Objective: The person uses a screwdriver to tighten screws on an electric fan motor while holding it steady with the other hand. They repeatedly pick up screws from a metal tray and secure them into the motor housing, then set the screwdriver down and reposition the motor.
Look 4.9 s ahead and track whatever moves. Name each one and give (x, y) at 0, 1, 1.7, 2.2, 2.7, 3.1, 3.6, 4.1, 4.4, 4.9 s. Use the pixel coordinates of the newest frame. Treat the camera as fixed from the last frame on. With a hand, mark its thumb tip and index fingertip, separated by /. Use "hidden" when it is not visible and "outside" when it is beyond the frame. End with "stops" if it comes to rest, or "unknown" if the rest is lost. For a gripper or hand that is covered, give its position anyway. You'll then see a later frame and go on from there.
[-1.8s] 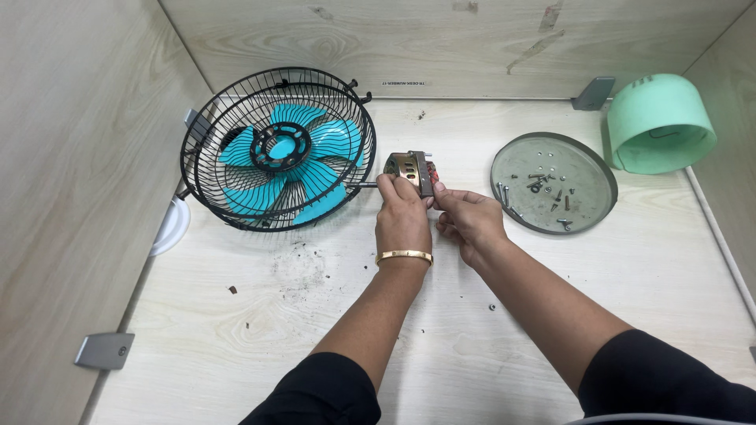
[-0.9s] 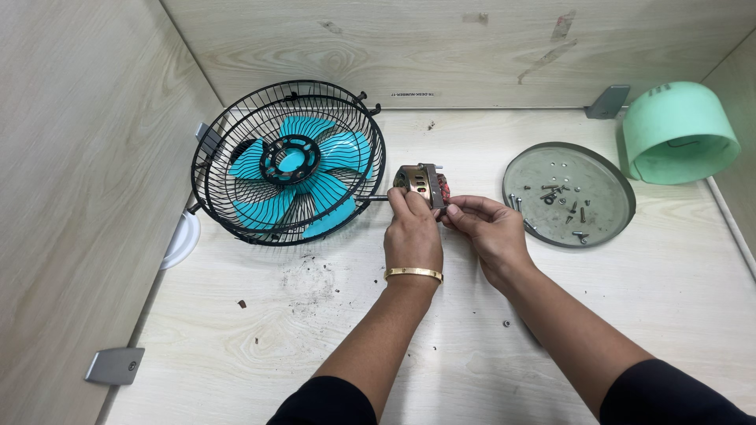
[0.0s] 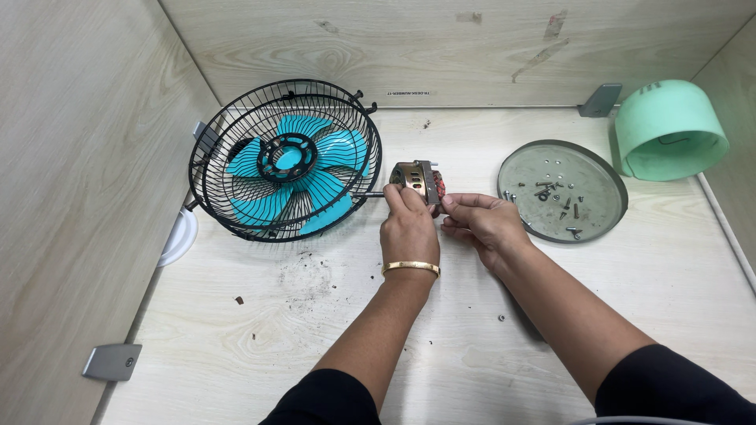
left hand: (429, 206)/(412, 206) (449, 197)/(417, 201) (447, 195)/(421, 190) (448, 202)/(425, 192) (445, 205)/(419, 192) (449, 219)/(424, 194) (450, 207)/(426, 193) (449, 204)/(424, 190) (444, 200)/(424, 190) (451, 206)/(428, 191)

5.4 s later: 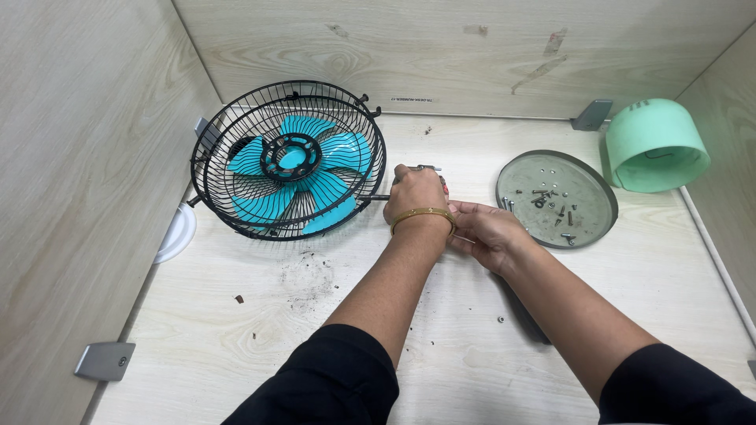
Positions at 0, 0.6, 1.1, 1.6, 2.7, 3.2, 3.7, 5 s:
left hand: (450, 213)/(428, 197) (447, 210)/(427, 199) (442, 196)/(422, 190) (444, 203)/(419, 197) (449, 229)/(418, 201) (439, 224)/(418, 199) (442, 226)/(418, 200) (429, 226)/(417, 199)
right hand: (451, 213)/(444, 212) (459, 202)/(452, 205) (479, 198)/(450, 223) (450, 200)/(448, 186) (459, 207)/(448, 210) (455, 213)/(450, 211) (458, 207)/(456, 207) (454, 211)/(446, 211)

